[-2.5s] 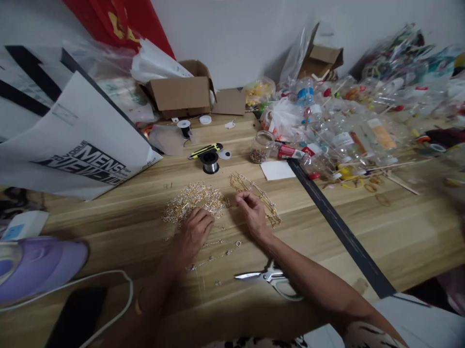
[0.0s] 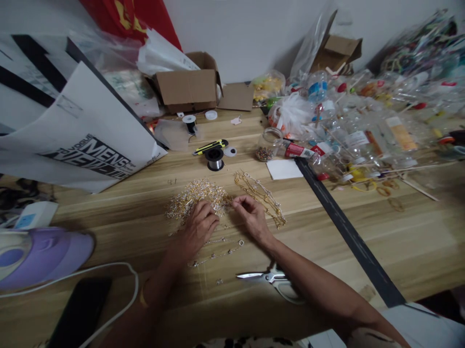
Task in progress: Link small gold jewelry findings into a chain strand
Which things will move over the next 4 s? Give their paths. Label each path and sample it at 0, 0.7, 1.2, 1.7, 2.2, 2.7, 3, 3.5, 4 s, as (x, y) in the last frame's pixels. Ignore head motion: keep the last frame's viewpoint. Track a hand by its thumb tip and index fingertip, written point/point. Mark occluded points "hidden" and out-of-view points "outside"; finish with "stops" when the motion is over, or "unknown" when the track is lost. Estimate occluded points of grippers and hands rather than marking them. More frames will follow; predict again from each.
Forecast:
right hand: (234, 204)/(235, 206) (227, 215)/(225, 217) (224, 221)/(221, 223) stops

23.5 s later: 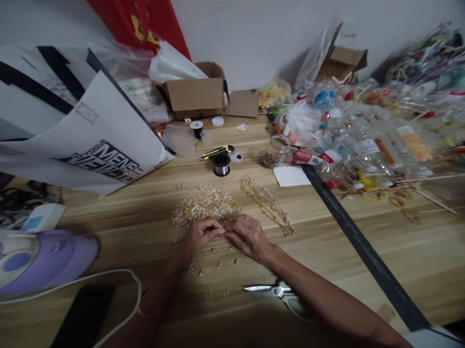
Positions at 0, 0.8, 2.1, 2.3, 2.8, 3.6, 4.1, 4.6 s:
left hand: (224, 230)/(223, 236) (223, 229)/(222, 234) (223, 228)/(223, 231) (225, 230)/(225, 232) (225, 230)/(224, 233) (223, 225)/(220, 226) stops

